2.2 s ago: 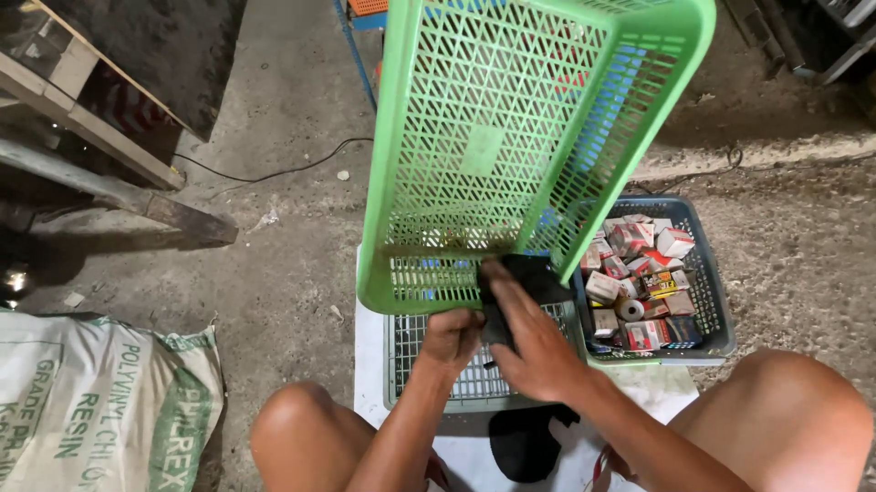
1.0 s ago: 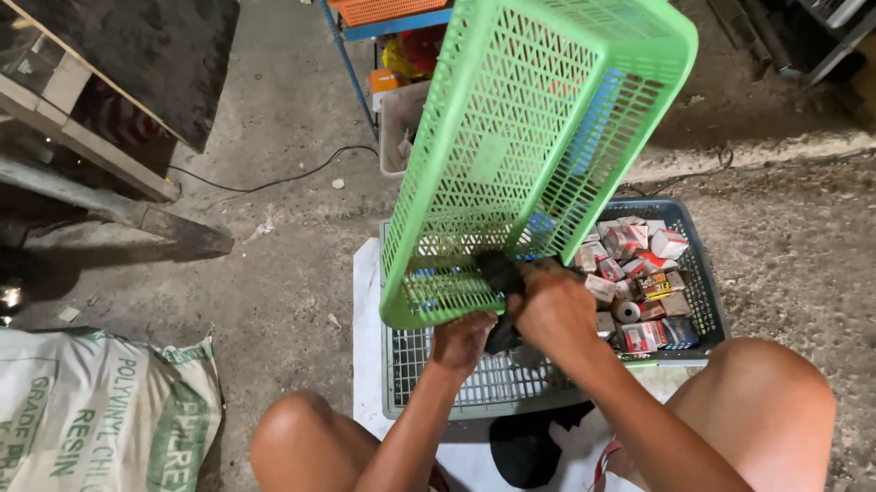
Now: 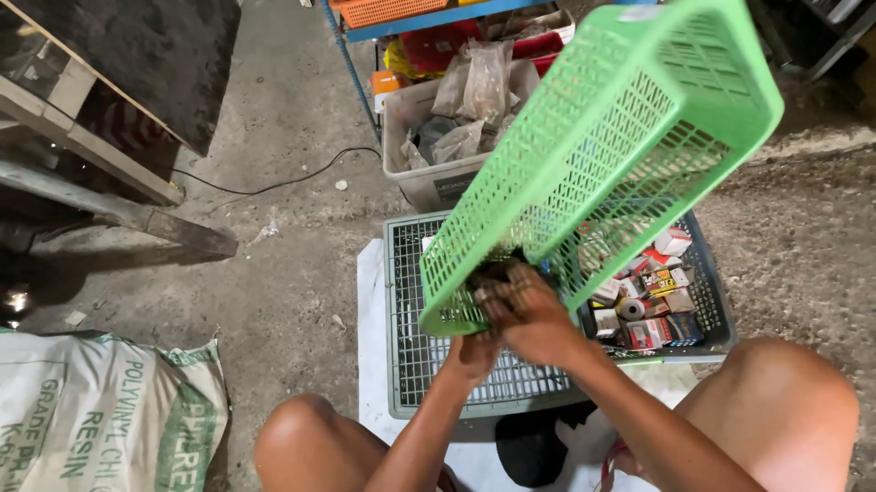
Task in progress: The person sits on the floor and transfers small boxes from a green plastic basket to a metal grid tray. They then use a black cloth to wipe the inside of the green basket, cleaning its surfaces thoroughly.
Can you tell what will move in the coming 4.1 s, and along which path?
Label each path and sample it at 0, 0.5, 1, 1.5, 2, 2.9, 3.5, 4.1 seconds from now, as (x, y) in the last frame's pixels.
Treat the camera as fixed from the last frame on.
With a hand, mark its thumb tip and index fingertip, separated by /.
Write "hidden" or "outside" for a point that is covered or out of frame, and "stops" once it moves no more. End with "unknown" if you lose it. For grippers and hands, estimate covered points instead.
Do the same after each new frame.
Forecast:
green plastic basket: (589, 178) (556, 165) (559, 170) (533, 165) (526, 162) (530, 164) (478, 157) (461, 142)
black cloth: (498, 279) (529, 265) (495, 280) (472, 282) (491, 276) (530, 257) (517, 281) (541, 262)
left hand: (507, 327)/(500, 295) (502, 324)/(488, 315) (504, 336)/(496, 319) (491, 337)/(479, 324) (480, 341)/(480, 314) (487, 335)/(478, 302) (473, 323)/(463, 294) (419, 281)/(434, 286)
right hand: (473, 292)/(478, 287) (516, 290)/(529, 263) (493, 295)/(489, 279) (481, 309)/(470, 296) (490, 312)/(482, 292) (527, 283)/(515, 271) (514, 328)/(511, 300) (547, 304)/(528, 267)

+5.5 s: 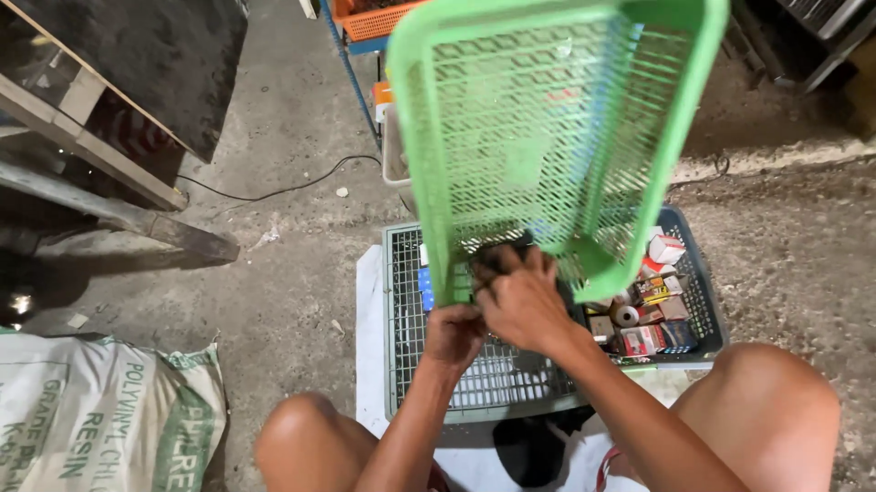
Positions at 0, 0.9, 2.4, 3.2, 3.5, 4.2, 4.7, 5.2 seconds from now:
green plastic basket: (541, 157) (573, 162) (566, 157) (488, 154) (523, 137) (507, 152) (449, 141) (434, 149)
black cloth: (504, 260) (493, 265) (501, 260) (503, 292) (491, 250) (496, 248) (499, 238) (482, 236)
left hand: (473, 308)/(467, 280) (480, 323)/(482, 288) (474, 289)/(481, 267) (483, 309)/(478, 295) (480, 305)/(476, 288) (478, 307)/(475, 283) (469, 298)/(467, 270) (463, 303)/(461, 271)
right hand: (483, 293)/(488, 287) (477, 300)/(491, 301) (491, 323)/(507, 301) (507, 320)/(490, 303) (503, 291)/(481, 265) (499, 280)/(484, 265) (501, 278)/(480, 241) (488, 277)/(471, 250)

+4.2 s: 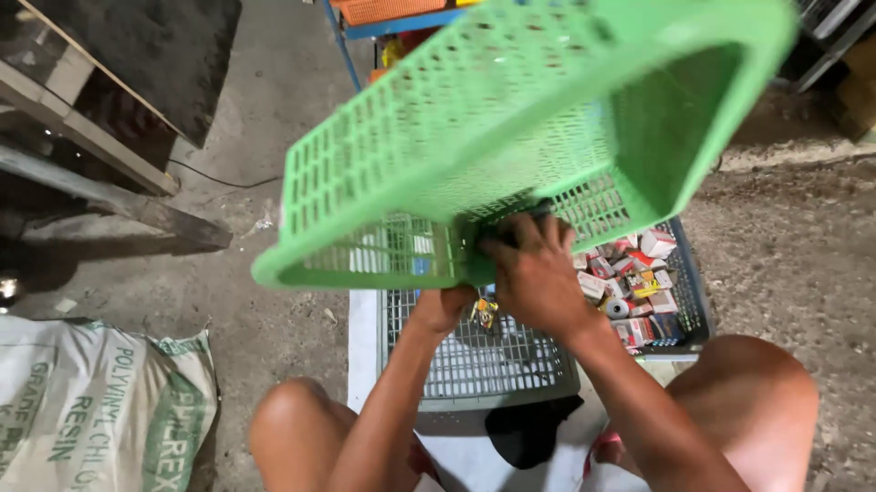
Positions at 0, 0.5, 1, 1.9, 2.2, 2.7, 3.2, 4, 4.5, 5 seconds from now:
green plastic basket: (513, 137) (454, 124) (438, 131) (484, 136) (504, 135) (464, 135) (496, 133) (541, 158) (606, 194) (564, 162)
black cloth: (498, 235) (503, 224) (485, 222) (495, 230) (492, 243) (479, 248) (481, 256) (492, 227) (603, 122) (569, 166)
left hand: (478, 294)/(476, 270) (469, 285)/(468, 257) (463, 290)/(462, 258) (470, 307)/(472, 269) (465, 309)/(468, 267) (459, 297)/(460, 262) (461, 291)/(451, 241) (482, 300)/(483, 257) (483, 310)/(478, 246) (479, 296)/(459, 228)
right hand: (501, 268)/(486, 252) (504, 266)/(484, 227) (490, 264)/(474, 236) (490, 265)/(473, 234) (488, 292)/(482, 261) (480, 293)/(475, 271) (481, 294)/(483, 276) (499, 263)/(491, 244) (574, 166)/(579, 102) (554, 219)/(561, 184)

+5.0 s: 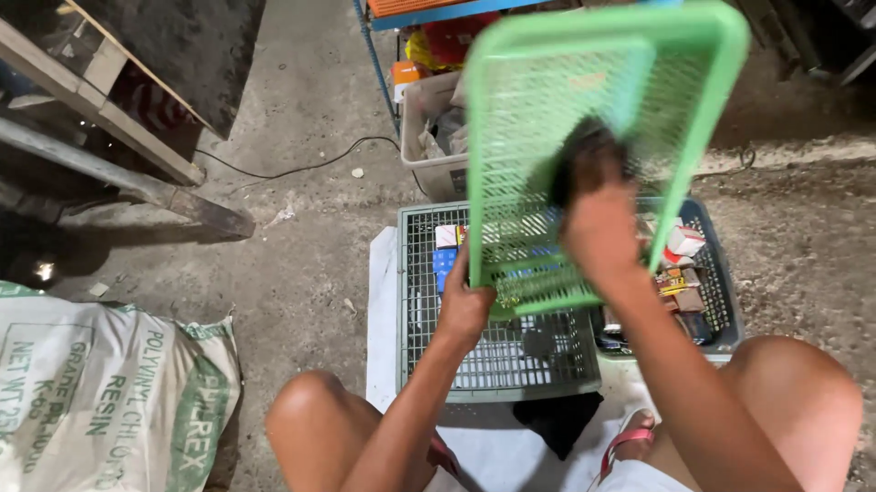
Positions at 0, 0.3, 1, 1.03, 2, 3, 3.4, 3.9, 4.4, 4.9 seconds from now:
green plastic basket: (582, 157) (488, 134) (550, 131) (547, 133) (494, 194) (500, 167) (512, 165) (511, 159) (539, 167) (608, 194)
black cloth: (586, 161) (520, 220) (570, 247) (568, 249) (510, 229) (605, 287) (587, 279) (618, 288) (638, 301) (666, 325)
left hand: (492, 293)/(472, 224) (480, 270)/(428, 223) (415, 233)/(423, 222) (411, 236)/(427, 222) (445, 240)/(477, 243) (486, 282)/(505, 273) (496, 263)/(473, 241) (445, 261)/(451, 258) (459, 260)/(462, 253) (468, 253)/(461, 240)
right hand: (569, 216)/(577, 180) (537, 227)/(532, 202) (593, 201)/(591, 188) (589, 205)/(586, 191) (506, 276)/(480, 252) (589, 216)/(598, 203) (610, 217)/(611, 210) (615, 217)/(623, 211) (631, 221)/(642, 210) (703, 223)/(712, 211)

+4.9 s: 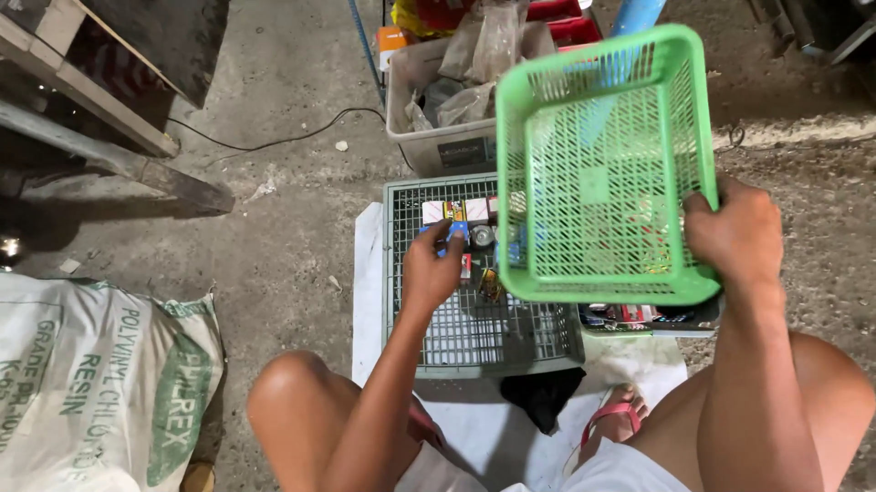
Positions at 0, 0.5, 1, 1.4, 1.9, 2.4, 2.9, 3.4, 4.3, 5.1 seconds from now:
green plastic basket: (602, 175) (604, 218) (599, 247) (591, 228) (572, 220) (520, 266) (472, 317) (484, 344) (495, 345) (495, 345)
black cloth: (658, 308) (683, 330) (685, 248) (688, 276) (664, 276) (620, 289) (573, 282) hidden hidden hidden
small blue dotted box with light blue top: (509, 253) (509, 253) (509, 253) (509, 253) (509, 253) (509, 253) (509, 253) (509, 253) (509, 253) (497, 239)
left hand: (459, 236)/(452, 223) (531, 287)/(530, 263) (529, 293)/(531, 279) (497, 270)/(499, 248) (466, 238)/(473, 238) (454, 269)/(445, 268) (430, 378)/(424, 369) (482, 416)/(483, 406) (460, 275)/(462, 271) (482, 259)/(478, 255)
right hand: (699, 204)/(708, 192) (689, 225)/(695, 217) (705, 200)/(705, 182) (679, 205)/(741, 185) (660, 217)/(671, 220) (591, 242)/(597, 242) (541, 267)/(546, 246) (536, 291)/(534, 277) (533, 277)/(532, 266) (516, 258)/(511, 251)

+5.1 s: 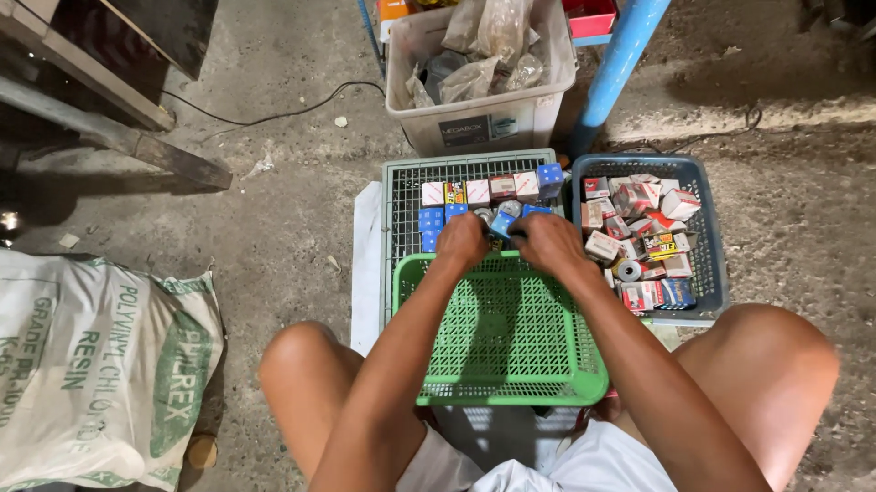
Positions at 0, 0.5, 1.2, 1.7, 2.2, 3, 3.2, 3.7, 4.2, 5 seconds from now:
black cloth: hidden (558, 279) (556, 273) (561, 265) (561, 265) (561, 266) (571, 251) (566, 258) (516, 218) (512, 240)
small blue dotted box with light blue top: (502, 224) (494, 223) hidden hidden (500, 223) (505, 213) (512, 212) (475, 217) (480, 217) (487, 207)
left hand: (484, 242)/(480, 238) (478, 236)/(471, 235) (464, 264)/(466, 264) (468, 270)/(469, 272) (467, 282)/(463, 280) (456, 230)/(460, 217) (476, 240)/(482, 178) (498, 251)/(474, 178) (512, 254)/(481, 181) (520, 242)/(483, 167)
right hand: (519, 242)/(514, 235) (503, 250)/(498, 249) (497, 255)/(488, 258) (494, 249)/(494, 244) (502, 293)/(502, 288) (512, 233)/(522, 216) (523, 224)/(532, 201) (534, 210)/(538, 197) (534, 216)/(543, 163) (526, 237)/(519, 204)

